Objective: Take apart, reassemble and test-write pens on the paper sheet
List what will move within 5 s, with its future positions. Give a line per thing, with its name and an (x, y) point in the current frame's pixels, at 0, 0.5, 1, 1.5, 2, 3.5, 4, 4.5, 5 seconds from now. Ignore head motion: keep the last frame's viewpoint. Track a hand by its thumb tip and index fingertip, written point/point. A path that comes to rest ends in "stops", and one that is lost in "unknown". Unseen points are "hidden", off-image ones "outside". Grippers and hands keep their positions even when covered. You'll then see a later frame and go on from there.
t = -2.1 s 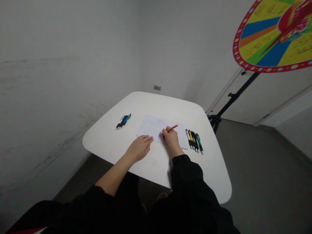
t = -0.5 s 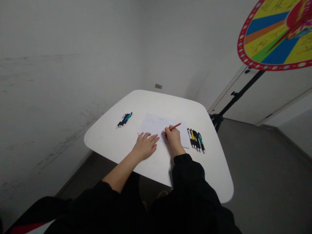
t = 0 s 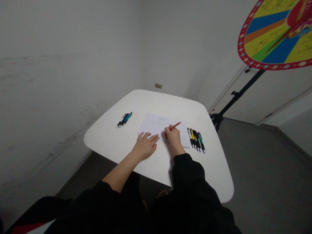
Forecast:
right hand: (167, 129)/(166, 133) (166, 129)/(165, 133) (167, 129)/(166, 133) (167, 129)/(166, 133) (168, 129)/(167, 133) (168, 129)/(167, 133) (168, 129)/(166, 132) (168, 129)/(166, 133) (170, 125)/(177, 121)

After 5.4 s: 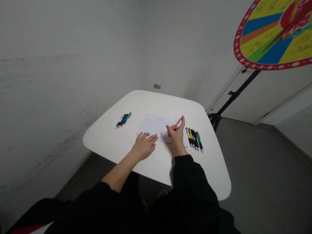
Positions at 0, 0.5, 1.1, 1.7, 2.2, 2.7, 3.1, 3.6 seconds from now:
orange pen: (176, 125) (176, 125) (176, 125) (175, 125) (176, 125) (176, 125) (176, 125) (196, 132)

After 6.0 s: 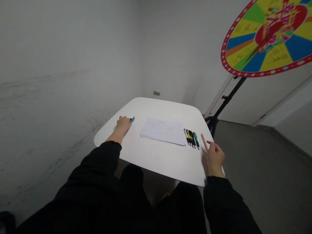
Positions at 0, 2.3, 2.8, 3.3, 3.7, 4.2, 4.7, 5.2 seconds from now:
teal green pen: (131, 121) (135, 124) (135, 124) (135, 125) (141, 134) (149, 137) stops
left hand: (131, 122)/(130, 123) (135, 127)/(134, 128) (135, 126)/(134, 128) (139, 127)/(137, 128) (147, 136)/(145, 134) (144, 137)/(143, 136) stops

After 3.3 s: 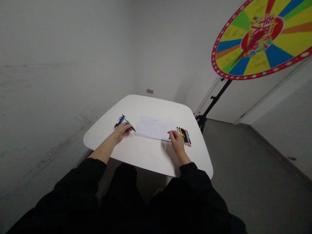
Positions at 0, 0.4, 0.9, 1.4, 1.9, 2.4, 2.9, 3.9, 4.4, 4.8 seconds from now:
teal green pen: (129, 124) (135, 132) (143, 136) stops
left hand: (133, 126)/(131, 126) (141, 135)/(139, 133) (138, 136)/(137, 135) stops
right hand: (170, 132)/(167, 134) (147, 136)/(146, 134) (153, 138)/(152, 137) (153, 139)/(152, 143) (152, 140)/(153, 137) (152, 140)/(152, 137) (152, 139)/(151, 139) stops

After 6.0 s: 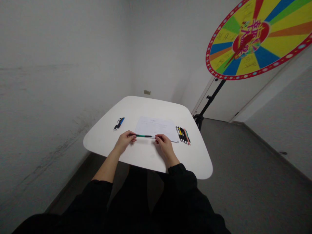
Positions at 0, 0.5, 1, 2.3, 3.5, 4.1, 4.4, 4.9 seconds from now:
teal green pen: (143, 136) (143, 137) (143, 137) (137, 130) (137, 129) (137, 129) (139, 131) (140, 131)
small silver pen tip cone: (156, 137) (155, 138) (154, 138) (151, 139) (145, 130) stops
left hand: (136, 136)/(135, 135) (137, 137)/(136, 136) (136, 136)/(135, 136) (132, 132)/(130, 131) (131, 131)/(129, 131) (131, 131)/(129, 131) (133, 132)/(131, 132) (134, 133)/(132, 133)
right hand: (156, 137)/(155, 136) (158, 139)/(154, 138) (154, 139)/(154, 139) (153, 138)/(152, 136) (144, 131)/(144, 131) (155, 126)/(153, 125) (154, 127)/(152, 126) (150, 130)/(150, 129)

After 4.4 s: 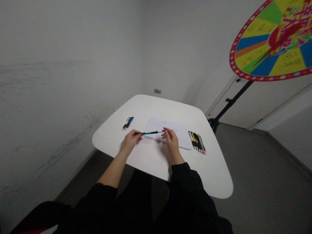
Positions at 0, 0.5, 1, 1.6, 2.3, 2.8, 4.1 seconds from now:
teal green pen: (149, 133) (150, 134) (148, 139) (146, 139) (145, 138) stops
black pen grip sleeve: hidden hidden (154, 139) (162, 139) (167, 137) (166, 134) hidden
left hand: (142, 134)/(140, 134) (143, 135)/(141, 135) (148, 142)/(150, 138) (143, 143)/(155, 138) (142, 142)/(152, 136) stops
right hand: (166, 131)/(163, 129) (161, 133)/(161, 133) (158, 138)/(157, 138) (161, 138)/(159, 138) (168, 135)/(167, 135) (164, 132)/(162, 133) (158, 134)/(157, 133)

